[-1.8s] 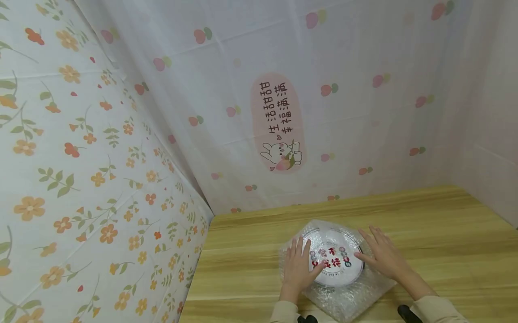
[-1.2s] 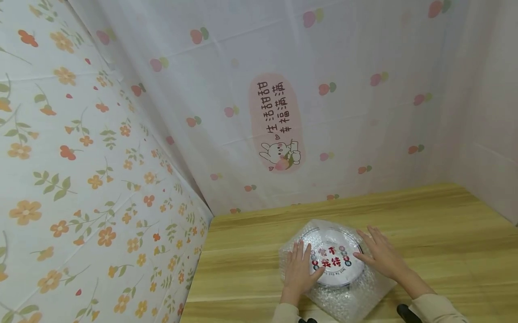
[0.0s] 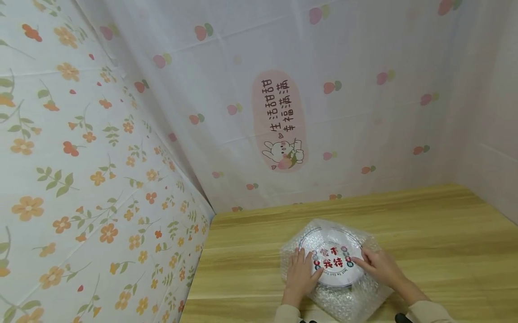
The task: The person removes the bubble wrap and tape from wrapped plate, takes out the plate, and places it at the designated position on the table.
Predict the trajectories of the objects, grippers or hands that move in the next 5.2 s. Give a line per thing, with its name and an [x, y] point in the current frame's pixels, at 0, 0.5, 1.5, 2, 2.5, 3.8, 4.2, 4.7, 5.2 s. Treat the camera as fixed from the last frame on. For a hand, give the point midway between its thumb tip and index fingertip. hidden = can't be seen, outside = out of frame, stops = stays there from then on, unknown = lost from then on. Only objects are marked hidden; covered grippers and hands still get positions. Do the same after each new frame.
right hand: [363, 264] [365, 265] [355, 268] [352, 267] stops

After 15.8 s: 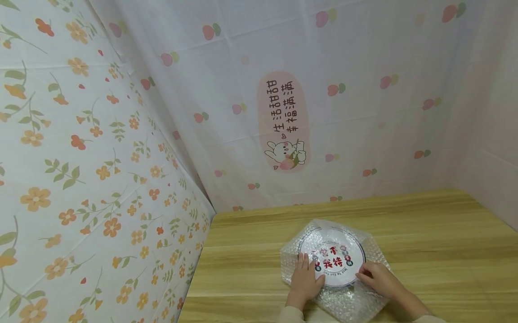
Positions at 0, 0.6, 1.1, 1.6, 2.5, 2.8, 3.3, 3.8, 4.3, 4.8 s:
right hand: [361, 279] [363, 280] [365, 282] [367, 284] [370, 289] [373, 291] [375, 293] [375, 294] [377, 296] [381, 297]

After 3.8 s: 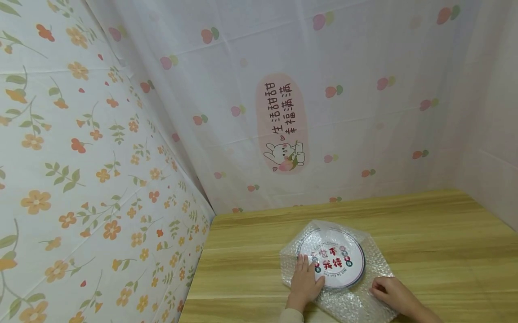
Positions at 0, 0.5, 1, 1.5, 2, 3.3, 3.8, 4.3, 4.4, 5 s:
right hand: [375, 294] [377, 296] [380, 298] [383, 300] [387, 302] [396, 308] [398, 311] [400, 314] [400, 315] [405, 318]

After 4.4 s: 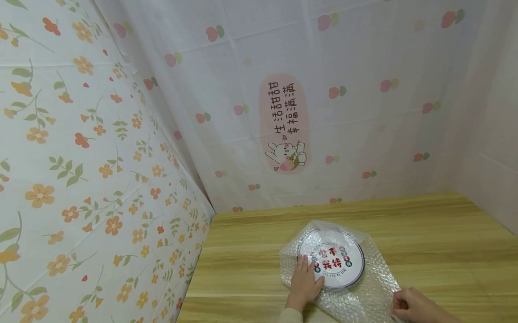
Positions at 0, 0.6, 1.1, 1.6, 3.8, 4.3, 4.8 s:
right hand: [399, 315] [404, 318] [407, 320] [408, 321] [404, 318] outside outside

